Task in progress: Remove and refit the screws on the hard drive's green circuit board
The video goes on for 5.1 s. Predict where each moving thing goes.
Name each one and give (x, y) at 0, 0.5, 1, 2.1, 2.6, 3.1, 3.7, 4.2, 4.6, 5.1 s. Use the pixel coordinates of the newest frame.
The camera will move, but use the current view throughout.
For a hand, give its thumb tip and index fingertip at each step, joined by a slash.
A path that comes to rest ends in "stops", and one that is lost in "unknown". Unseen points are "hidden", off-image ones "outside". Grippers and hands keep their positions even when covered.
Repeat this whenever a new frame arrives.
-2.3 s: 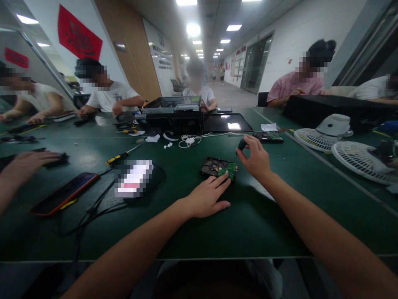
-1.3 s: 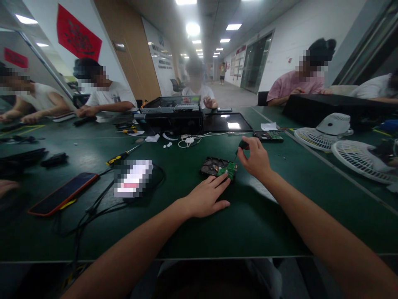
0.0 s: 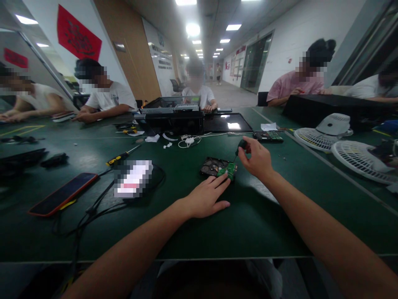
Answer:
small dark green-handled screwdriver: (239, 149) (241, 148) (239, 149) (241, 146) (242, 147) (245, 143) (293, 156) (289, 157) (279, 149) (240, 165)
left hand: (231, 204)/(232, 179) (231, 204)/(232, 179) (230, 204)/(232, 179) (231, 203)/(232, 179) (230, 203)/(231, 179) (231, 204)/(232, 179) (231, 203)/(233, 179) (229, 202)/(229, 177) (227, 197)/(225, 172) (215, 180)/(202, 159)
right hand: (240, 149)/(242, 137) (240, 148)/(243, 138) (239, 150)/(240, 136) (241, 148)/(244, 136) (241, 147)/(245, 138) (245, 143)/(251, 133) (290, 157)/(294, 159) (285, 158)/(288, 159) (273, 153)/(275, 154) (232, 170)/(233, 171)

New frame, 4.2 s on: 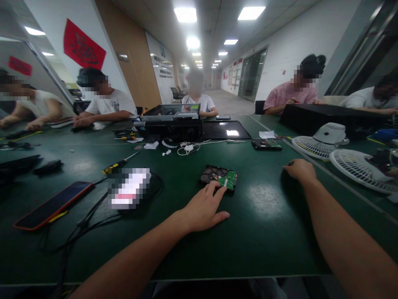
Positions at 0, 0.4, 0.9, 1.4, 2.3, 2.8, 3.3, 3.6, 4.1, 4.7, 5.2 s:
small dark green-handled screwdriver: (288, 166) (279, 158) (240, 175) (238, 176) (247, 173) (252, 173) (241, 161) stops
left hand: (230, 215)/(229, 188) (228, 209)/(225, 182) (215, 191)/(201, 168) (214, 191)/(204, 170) (219, 196)/(204, 170) (226, 203)/(225, 185) (228, 208)/(229, 187) stops
right hand: (284, 167)/(288, 168) (273, 162)/(275, 163) (232, 180)/(233, 181) (232, 183)/(232, 182) (237, 172)/(238, 175) (243, 162)/(241, 161) (242, 155)/(241, 148) (240, 157)/(238, 149) stops

